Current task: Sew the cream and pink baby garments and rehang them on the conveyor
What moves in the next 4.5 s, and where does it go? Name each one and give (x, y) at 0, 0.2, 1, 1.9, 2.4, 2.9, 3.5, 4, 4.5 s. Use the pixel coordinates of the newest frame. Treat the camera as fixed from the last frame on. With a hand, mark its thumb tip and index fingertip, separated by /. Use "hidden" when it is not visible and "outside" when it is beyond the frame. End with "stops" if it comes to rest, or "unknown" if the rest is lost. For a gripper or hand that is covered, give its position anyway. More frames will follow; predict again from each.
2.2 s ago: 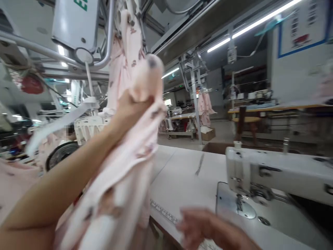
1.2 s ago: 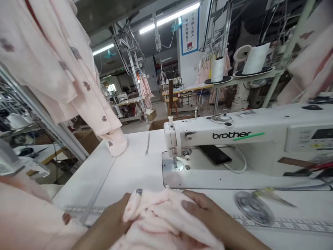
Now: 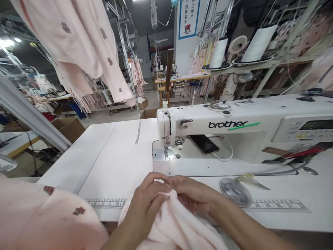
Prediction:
pink fleece baby garment with bear print: (172, 226) (171, 218) (166, 202) (167, 198) (168, 187) (169, 192) (169, 199) (168, 196) (167, 194)
left hand: (162, 191)/(170, 194) (157, 184)/(162, 187) (167, 157)/(163, 160) (164, 151)/(165, 154) (163, 151)/(164, 152) (162, 150)/(165, 151) (162, 148)/(164, 148) (161, 149)/(164, 148) (162, 150)/(163, 151)
right hand: (163, 188)/(166, 192) (166, 177)/(167, 188) (171, 157)/(173, 164) (174, 152)/(174, 154) unknown

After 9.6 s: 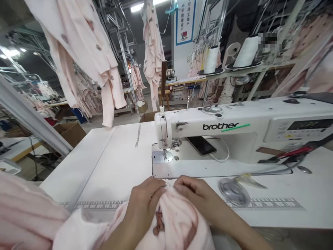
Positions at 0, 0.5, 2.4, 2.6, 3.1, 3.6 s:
pink fleece baby garment with bear print: (169, 222) (194, 227) (165, 199) (165, 197) (166, 190) (165, 190)
left hand: (163, 187)/(168, 189) (192, 190)/(199, 194) (161, 156)/(163, 158) (162, 155)/(164, 157) (161, 154)/(163, 155) (161, 152)/(164, 154)
right hand: (174, 185)/(174, 190) (198, 184)/(202, 189) (172, 156)/(171, 158) (173, 155)/(171, 157) (172, 155)/(172, 158) (171, 152)/(171, 156)

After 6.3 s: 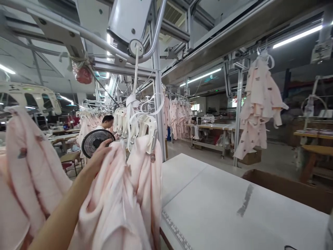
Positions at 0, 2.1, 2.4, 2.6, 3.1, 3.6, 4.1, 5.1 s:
pink fleece baby garment with bear print: (114, 201) (181, 125) stops
pink fleece baby garment with bear print: hidden (117, 189) (188, 204) outside outside hidden hidden outside
left hand: (114, 147)/(113, 138) (154, 98)/(143, 109) (292, 42)/outside (332, 114)/(324, 20) outside outside outside outside

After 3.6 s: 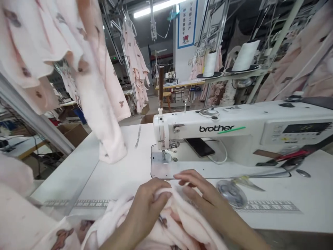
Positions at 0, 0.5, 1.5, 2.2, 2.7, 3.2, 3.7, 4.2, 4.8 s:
pink fleece baby garment with bear print: (166, 222) (170, 225) (160, 214) (161, 213) (164, 213) (164, 206) (163, 216) (163, 211) (163, 208)
left hand: (168, 192)/(171, 193) (163, 190)/(170, 192) (163, 168)/(163, 169) (160, 157)/(161, 160) (162, 157)/(163, 159) (161, 156)/(162, 157) (161, 154)/(162, 155) stops
right hand: (181, 188)/(175, 189) (167, 186)/(172, 193) (168, 168)/(168, 174) (170, 159)/(170, 163) (173, 158)/(172, 160) (173, 157)/(172, 159) (173, 156)/(173, 158) (174, 153)/(172, 156) (174, 150)/(172, 152)

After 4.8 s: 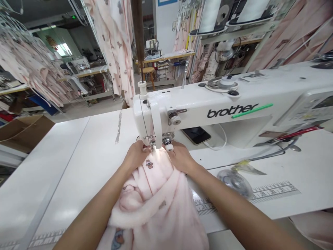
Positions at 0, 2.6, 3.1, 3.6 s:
pink fleece baby garment with bear print: (156, 201) outside stops

